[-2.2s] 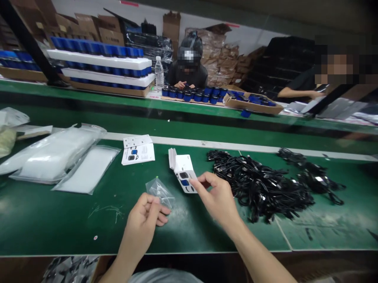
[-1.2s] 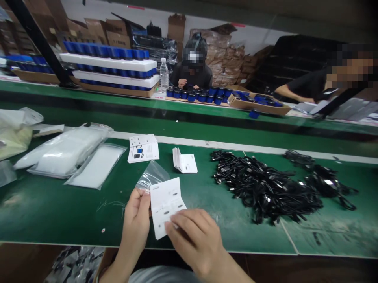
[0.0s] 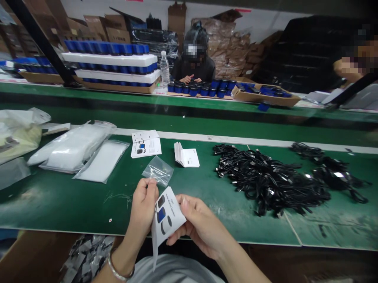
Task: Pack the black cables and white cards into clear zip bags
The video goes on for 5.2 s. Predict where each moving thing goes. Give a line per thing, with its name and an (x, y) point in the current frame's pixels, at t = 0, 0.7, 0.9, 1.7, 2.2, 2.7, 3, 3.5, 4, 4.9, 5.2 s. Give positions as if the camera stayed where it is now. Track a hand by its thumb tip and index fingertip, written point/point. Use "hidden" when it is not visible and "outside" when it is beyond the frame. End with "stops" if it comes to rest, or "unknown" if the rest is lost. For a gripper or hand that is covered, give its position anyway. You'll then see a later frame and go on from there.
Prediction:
small clear zip bag: (158, 172) (159, 176) (160, 178) (163, 179) (156, 174) (144, 170) (147, 172) (158, 179) (169, 185) (171, 190) (171, 190)
white printed card: (166, 220) (203, 143) (184, 153) (183, 156) (190, 162) (162, 211) (165, 211) (173, 206) (173, 190) (171, 188) (170, 189)
coiled black cable: hidden hidden hidden hidden hidden hidden hidden hidden hidden (257, 153) (259, 145)
left hand: (158, 177)/(155, 189) (157, 183)/(156, 193) (160, 186)/(158, 196) (161, 187)/(161, 196) (154, 181)/(156, 187) (143, 180)/(143, 188) (144, 182)/(144, 190) (163, 193)/(164, 200) (175, 206)/(178, 209) (184, 203)/(181, 212) (184, 200)/(180, 211)
right hand: (181, 197)/(166, 212) (205, 149)/(203, 156) (181, 147)/(185, 157) (175, 148)/(181, 154) (194, 167)/(192, 174) (167, 215)/(173, 193) (163, 218)/(163, 227) (182, 214)/(175, 211) (187, 206)/(186, 223) (252, 150)/(250, 146) (258, 141)/(254, 141)

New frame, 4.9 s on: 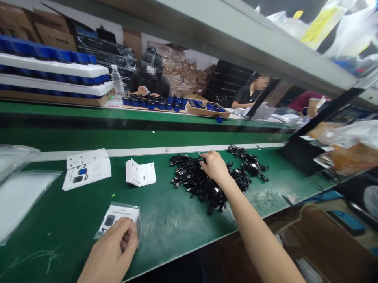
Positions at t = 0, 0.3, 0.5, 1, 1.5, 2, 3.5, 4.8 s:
small clear zip bag: (120, 221) (119, 222) (119, 222) (116, 218) (128, 221) (133, 251) (136, 260) (135, 269)
white printed card: (119, 219) (118, 220) (118, 220) (115, 217) (126, 218) (130, 253) (135, 271) (134, 274)
coiled black cable: (203, 160) (203, 154) (181, 177) (141, 239) (139, 233) (136, 245) (134, 261) (135, 267)
left hand: (136, 231)/(133, 245) (135, 228)/(131, 244) (134, 229)/(131, 244) (125, 239)/(128, 243) (129, 244)/(134, 251) (142, 256)/(139, 243) (127, 231)/(132, 243) (128, 244)/(128, 257)
right hand: (199, 159)/(197, 155) (201, 151)/(200, 151) (186, 178)/(179, 183) (138, 249)/(123, 249) (141, 247)/(127, 235) (139, 243)/(143, 242) (140, 231)/(140, 235) (138, 239)/(135, 254)

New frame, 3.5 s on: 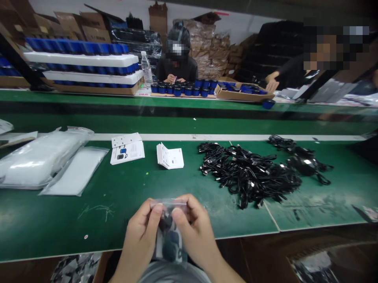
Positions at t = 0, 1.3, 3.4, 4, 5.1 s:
large clear packaging bag: (76, 171) (76, 171) (82, 184) (122, 215) (140, 207)
stack of clear zip bags: (76, 171) (76, 171) (69, 185) (90, 218) (120, 208)
left hand: (161, 204)/(165, 215) (162, 215)/(163, 225) (93, 196)/(78, 175) (125, 222)/(131, 212) (124, 206)/(122, 202)
right hand: (173, 207)/(172, 211) (172, 213)/(169, 225) (154, 209)/(150, 218) (144, 218)/(143, 221) (166, 205)/(168, 205)

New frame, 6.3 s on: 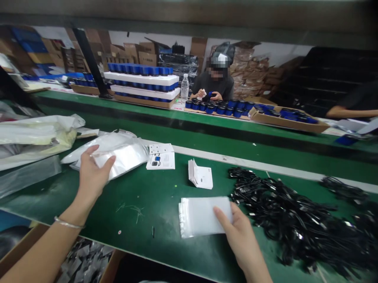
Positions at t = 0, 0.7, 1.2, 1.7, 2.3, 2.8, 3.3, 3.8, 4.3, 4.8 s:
large clear packaging bag: (118, 160) (126, 163) stops
stack of clear zip bags: (204, 216) (193, 217) (190, 217) (197, 219) (197, 213) (191, 218) (196, 220) (202, 219) (196, 216) (193, 222)
left hand: (114, 155)/(95, 144) (184, 233)/(191, 201) (172, 215)/(167, 186) (177, 225)/(172, 197) (185, 221)/(171, 193) (178, 212)/(168, 186) (178, 212)/(170, 192) (185, 211)/(177, 198) (189, 214)/(181, 201) (183, 203)/(181, 208)
right hand: (215, 205)/(213, 203) (209, 221)/(209, 205) (204, 235)/(201, 206) (184, 232)/(193, 201) (216, 208)/(210, 195) (219, 229)/(218, 207) (184, 237)/(190, 212) (207, 231)/(200, 207) (221, 211)/(217, 200) (212, 227)/(216, 201)

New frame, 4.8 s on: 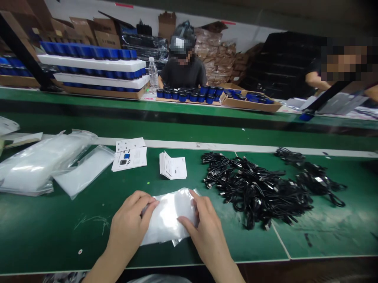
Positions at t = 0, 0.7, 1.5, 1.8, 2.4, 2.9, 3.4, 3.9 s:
stack of clear zip bags: (169, 216) (171, 206) (177, 203) stops
small clear zip bag: hidden (172, 197) (145, 219) (151, 234) (135, 223) (139, 227) (138, 226) (128, 191)
white printed card: hidden hidden hidden hidden hidden (166, 166) (173, 164) (141, 235)
left hand: (155, 201)/(155, 207) (144, 195)/(151, 200) (154, 244)/(156, 228) (156, 244)/(163, 230) (157, 234)/(153, 253) (148, 228)/(143, 245) (147, 225)/(145, 240) (121, 203)/(123, 214)
right hand: (187, 216)/(190, 191) (184, 204)/(193, 183) (154, 234)/(162, 235) (153, 233)/(154, 242) (166, 236)/(160, 248) (160, 160)/(171, 154) (171, 160)/(170, 161) (152, 239)/(140, 241)

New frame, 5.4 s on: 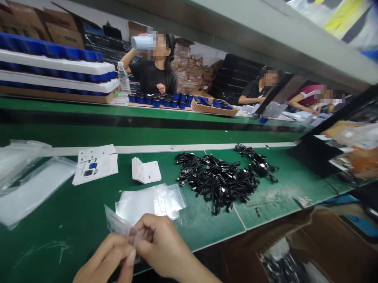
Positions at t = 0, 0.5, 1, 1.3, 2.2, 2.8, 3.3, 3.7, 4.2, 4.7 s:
small clear zip bag: (122, 226) (120, 216) (119, 216) (111, 219) (118, 215) (125, 215) (114, 219) (127, 220) (127, 230) (139, 263)
white printed card: (123, 227) (119, 216) (118, 216) (110, 219) (117, 214) (124, 214) (114, 218) (125, 219) (125, 229) (135, 266)
coiled black cable: hidden (191, 162) (197, 163) (149, 231) (138, 232) (136, 230) (119, 228) (133, 226) (127, 232) (130, 263)
right hand: (132, 241)/(125, 240) (193, 163)/(189, 164) (190, 170)/(191, 167) (137, 240)/(146, 232) (141, 254)/(129, 233) (138, 247)/(130, 233) (139, 254)/(121, 247) (143, 235)/(138, 234) (146, 234)/(143, 218) (148, 262)/(138, 262)

